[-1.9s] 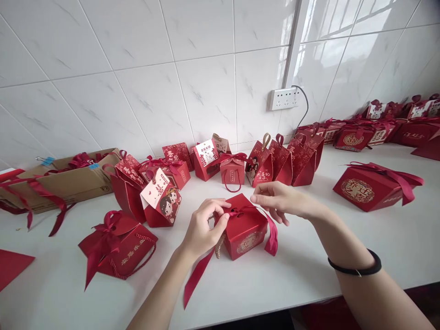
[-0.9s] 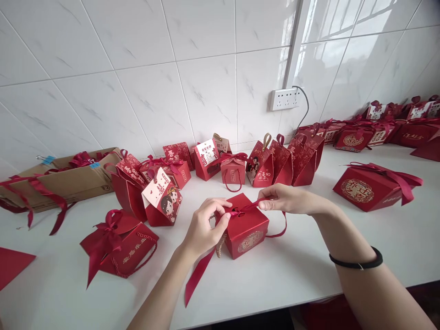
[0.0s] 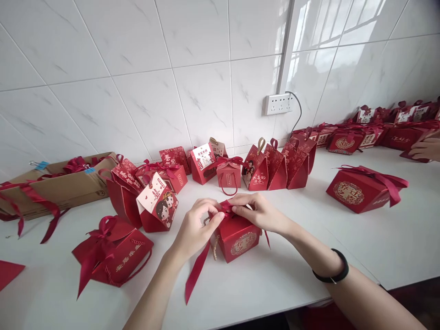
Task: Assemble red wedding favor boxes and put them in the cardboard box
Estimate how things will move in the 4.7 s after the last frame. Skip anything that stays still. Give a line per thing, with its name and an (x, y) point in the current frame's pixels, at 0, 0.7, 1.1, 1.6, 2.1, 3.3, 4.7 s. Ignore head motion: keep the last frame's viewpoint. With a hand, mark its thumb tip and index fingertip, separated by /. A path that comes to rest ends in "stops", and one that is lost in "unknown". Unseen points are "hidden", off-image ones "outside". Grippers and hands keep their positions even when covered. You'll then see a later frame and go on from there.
red satin ribbon: (226, 209) (229, 209) (225, 210) (228, 204) (230, 203) (228, 206) (235, 207)
left hand: (221, 212)/(217, 220) (229, 206)/(232, 213) (224, 196)/(222, 208) (224, 190)/(221, 195) (231, 207)/(233, 212) (227, 198)/(235, 204) (226, 213)/(217, 223)
right hand: (229, 206)/(225, 218) (232, 209)/(226, 214) (229, 207)/(223, 212) (231, 205)/(230, 208) (233, 200)/(235, 203) (233, 207)/(234, 206) (244, 197)/(246, 206)

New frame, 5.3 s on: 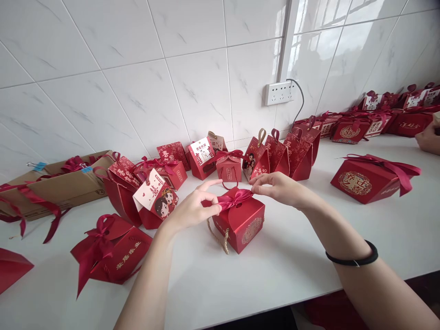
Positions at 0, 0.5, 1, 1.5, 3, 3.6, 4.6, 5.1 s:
left hand: (222, 207)/(213, 218) (224, 205)/(209, 217) (224, 203)/(212, 215) (225, 201)/(222, 203) (227, 203)/(223, 208) (235, 203)/(234, 207) (235, 206)/(230, 211) (234, 206)/(229, 211)
right hand: (250, 189)/(251, 196) (246, 199)/(250, 199) (248, 195)/(249, 197) (245, 195)/(248, 197) (245, 177)/(251, 186) (242, 191)/(243, 197) (240, 196)/(243, 201) (239, 192)/(240, 199)

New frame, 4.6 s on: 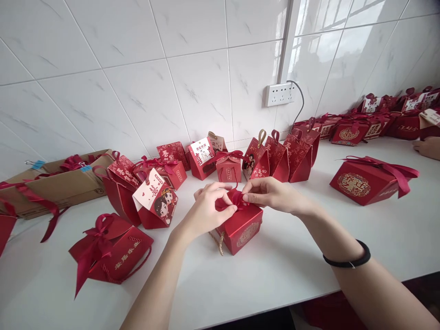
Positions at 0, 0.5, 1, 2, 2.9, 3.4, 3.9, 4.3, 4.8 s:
left hand: (234, 207)/(230, 211) (234, 206)/(229, 211) (234, 206)/(230, 211) (233, 207)/(228, 212) (235, 206)/(231, 209) (232, 203)/(232, 205) (232, 204)/(231, 206) (231, 205)/(231, 207) (227, 203)/(221, 201)
right hand: (240, 196)/(243, 201) (239, 193)/(240, 199) (240, 191)/(236, 196) (243, 203)/(237, 198) (247, 197)/(241, 194) (244, 206)/(237, 199) (241, 192)/(243, 197) (239, 188)/(240, 192) (239, 185)/(240, 186)

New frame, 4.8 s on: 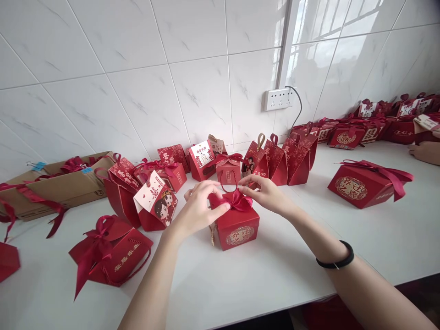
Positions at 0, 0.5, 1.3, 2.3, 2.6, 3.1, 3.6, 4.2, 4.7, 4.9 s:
red satin ribbon: (234, 202) (233, 202) (232, 203) (223, 209) (222, 210) (227, 209) stops
left hand: (227, 205)/(221, 203) (225, 205)/(218, 212) (226, 211)/(223, 216) (227, 214)/(223, 210) (229, 215)/(229, 208) (212, 197)/(216, 204) (213, 197)/(203, 206) (205, 191)/(199, 198) (222, 207)/(206, 225) (226, 209)/(210, 231)
right hand: (239, 188)/(239, 188) (238, 195)/(250, 202) (234, 190)/(231, 202) (229, 199)/(222, 212) (231, 203)/(220, 209) (229, 219)/(223, 201) (229, 226)/(226, 213) (230, 226)/(228, 214) (237, 190)/(261, 206) (233, 202)/(259, 211)

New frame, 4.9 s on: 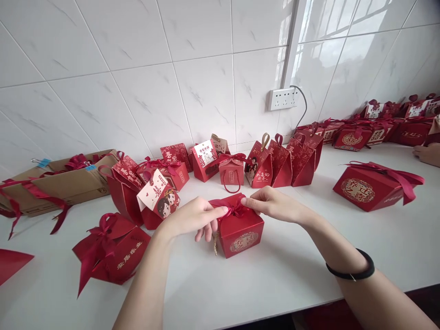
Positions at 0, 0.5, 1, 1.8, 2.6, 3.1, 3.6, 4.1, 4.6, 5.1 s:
red favor box with gold emblem: (239, 229) (239, 227) (239, 228) (238, 230) (238, 229) (228, 235) (234, 225) (251, 251) (237, 226) (233, 223)
red satin ribbon: (232, 209) (232, 204) (232, 207) (232, 209) (234, 207) (230, 215) (233, 203) (251, 233) (238, 205) (233, 205)
left hand: (230, 209)/(214, 231) (225, 207)/(214, 223) (224, 214)/(214, 227) (220, 217)/(207, 230) (227, 212)/(215, 227) (219, 209)/(207, 222) (220, 197)/(210, 208) (231, 226)/(237, 203) (225, 197)/(225, 191) (227, 197)/(224, 185)
right hand: (238, 202)/(264, 212) (238, 205)/(255, 212) (242, 201)/(249, 210) (240, 196)/(243, 204) (243, 209)/(256, 212) (254, 184)/(273, 194) (242, 182)/(237, 196) (239, 203)/(233, 211) (254, 193)/(236, 184) (242, 211)/(233, 187)

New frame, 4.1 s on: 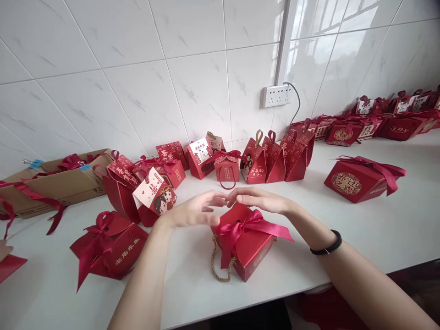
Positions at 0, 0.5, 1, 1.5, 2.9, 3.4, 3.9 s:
red favor box with gold emblem: (243, 243) (231, 220) (228, 218) (229, 215) (228, 216) (226, 216) (226, 199)
red satin ribbon: (243, 226) (232, 201) (227, 200) (230, 198) (226, 201) (225, 201) (227, 194)
left hand: (224, 219)/(231, 199) (219, 193)/(220, 187) (221, 193)/(218, 182) (216, 202)/(210, 186) (207, 248)/(202, 248) (210, 221)/(214, 184) (217, 214)/(215, 178)
right hand: (232, 198)/(227, 207) (245, 188)/(230, 180) (235, 206)/(228, 183) (235, 191)/(230, 184) (233, 191)/(231, 185) (253, 199)/(235, 178) (246, 215)/(232, 173)

